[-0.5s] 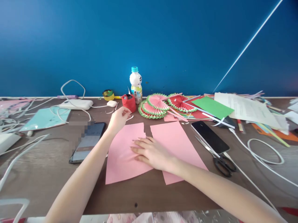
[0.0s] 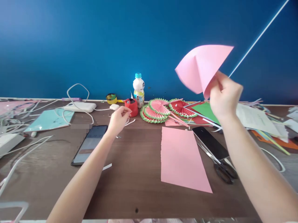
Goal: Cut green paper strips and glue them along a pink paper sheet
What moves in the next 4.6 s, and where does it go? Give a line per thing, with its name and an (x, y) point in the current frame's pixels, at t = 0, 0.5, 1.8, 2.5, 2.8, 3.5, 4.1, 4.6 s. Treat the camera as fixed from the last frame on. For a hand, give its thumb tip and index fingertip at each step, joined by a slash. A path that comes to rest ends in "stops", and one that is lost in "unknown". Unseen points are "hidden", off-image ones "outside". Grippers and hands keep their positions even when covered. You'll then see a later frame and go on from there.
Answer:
pink paper half-sheet: (203, 67) (183, 102) (186, 107) stops
pink paper half-sheet: (183, 157) (183, 157) (160, 154) (158, 153) stops
green paper sheet: (206, 111) (206, 111) (219, 114) (216, 108) (205, 109) (151, 111) (139, 107) (134, 103)
black-handled scissors: (218, 164) (218, 164) (218, 164) (218, 164) (218, 164) (218, 164) (198, 158) (188, 140)
left hand: (128, 114)/(130, 113) (135, 123)/(138, 123) (158, 143)/(162, 134) (154, 139)/(158, 131) (151, 126)/(154, 121) (149, 116)/(148, 114) (140, 111)/(139, 108) (136, 108)/(136, 107)
right hand: (210, 80)/(203, 74) (183, 101)/(180, 100) (199, 113)/(196, 110) (221, 113)/(221, 113) unknown

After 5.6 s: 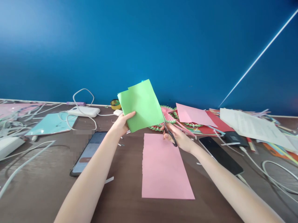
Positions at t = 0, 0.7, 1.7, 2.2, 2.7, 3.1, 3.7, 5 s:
green paper sheet: (141, 106) (151, 108) (154, 124) (141, 109) stops
black-handled scissors: (167, 130) (176, 119) (181, 118) (175, 127) (175, 126) stops
left hand: (137, 112)/(135, 107) (147, 118)/(147, 114) (143, 117)/(142, 115) (130, 109)/(130, 107) (131, 109)/(131, 107) (130, 110)/(130, 107) (130, 110)/(130, 107) (133, 113)/(132, 108)
right hand: (162, 135)/(163, 132) (170, 122)/(169, 123) (175, 123)/(176, 125) (170, 129)/(169, 132) (170, 130)/(171, 132) (170, 131)/(171, 132) stops

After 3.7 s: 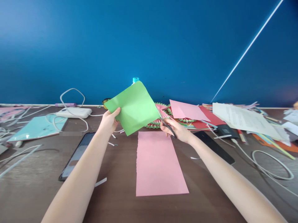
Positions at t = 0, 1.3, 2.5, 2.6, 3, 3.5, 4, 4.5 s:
green paper sheet: (133, 108) (133, 108) (138, 112) (139, 112) (141, 114) (143, 117) (146, 120) (147, 121)
left hand: (120, 109)/(121, 106) (123, 111)/(123, 106) (129, 114)/(127, 109) (130, 115)/(128, 109) (132, 115)/(130, 109) (134, 118)/(134, 112) (136, 119)/(135, 115) (138, 121)/(138, 116)
right hand: (160, 128)/(164, 129) (159, 128)/(164, 128) (159, 127)/(161, 128) (160, 127)/(162, 128) (160, 128)/(163, 128) (163, 129)/(164, 128) (162, 126)/(163, 126) (163, 125)/(158, 121)

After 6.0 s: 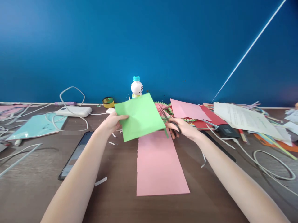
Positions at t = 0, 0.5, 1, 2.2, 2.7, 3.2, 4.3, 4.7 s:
green paper sheet: (139, 117) (138, 103) (154, 105) (182, 111) (187, 113) stops
black-handled scissors: (169, 122) (162, 142) (162, 150) stops
green paper strip: (165, 128) (160, 122) stops
thin roll of double-sided tape: hidden hidden (118, 125) (118, 117) (136, 118) (142, 122) (147, 124) (148, 122)
white piece of double-sided tape: hidden hidden hidden hidden (147, 115) (153, 121) stops
left hand: (130, 116)/(129, 111) (125, 108)/(125, 100) (144, 114)/(145, 108) (117, 122)/(117, 121) (144, 121)/(141, 120) (151, 129)/(153, 122) (155, 127)/(153, 135) (156, 127)/(154, 132)
right hand: (164, 125)/(168, 129) (174, 154)/(161, 138) (167, 114)/(168, 119) (188, 111)/(186, 109) (164, 121)/(161, 118) (160, 124)/(158, 122) (162, 122)/(158, 113) (160, 127)/(152, 121)

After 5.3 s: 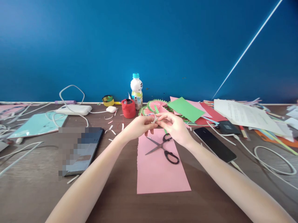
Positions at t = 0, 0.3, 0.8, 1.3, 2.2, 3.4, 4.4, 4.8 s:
thin roll of double-sided tape: (148, 120) (147, 123) (145, 123) (145, 123) (144, 121) (129, 133) (131, 136) hidden
white piece of double-sided tape: (155, 119) (157, 119) (157, 118) (157, 119) (157, 122) (160, 125) (161, 126) (159, 132)
left hand: (158, 125)/(155, 130) (153, 123)/(154, 131) (150, 121)/(153, 128) (149, 122)/(152, 129) (147, 121)/(146, 125) (143, 123)/(146, 124) (151, 126)/(149, 127) (158, 125)/(159, 129)
right hand: (158, 121)/(158, 121) (162, 117)/(164, 118) (166, 114)/(168, 115) (165, 115)/(168, 115) (164, 127)/(168, 126) (161, 131)/(165, 130) (161, 122)/(168, 117) (157, 129)/(164, 122)

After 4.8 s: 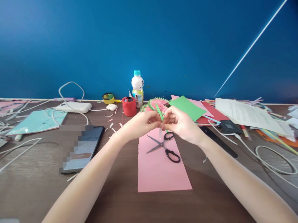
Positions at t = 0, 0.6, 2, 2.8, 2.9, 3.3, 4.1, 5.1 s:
white piece of double-sided tape: (161, 130) (159, 127) (160, 127) (165, 128) (166, 128) (163, 127) (164, 124) (160, 124)
left hand: (160, 123)/(161, 127) (157, 122)/(158, 126) (162, 121)/(161, 124) (164, 121)/(161, 124) (164, 121)/(162, 124) (164, 119)/(161, 122) (165, 117)/(163, 121) (162, 115)/(160, 119)
right hand: (159, 127)/(166, 120) (161, 123)/(160, 126) (159, 124)/(163, 121) (161, 122)/(164, 122) (162, 122)/(165, 122) (163, 122)/(166, 118) (164, 120)/(167, 122) (161, 122)/(167, 115)

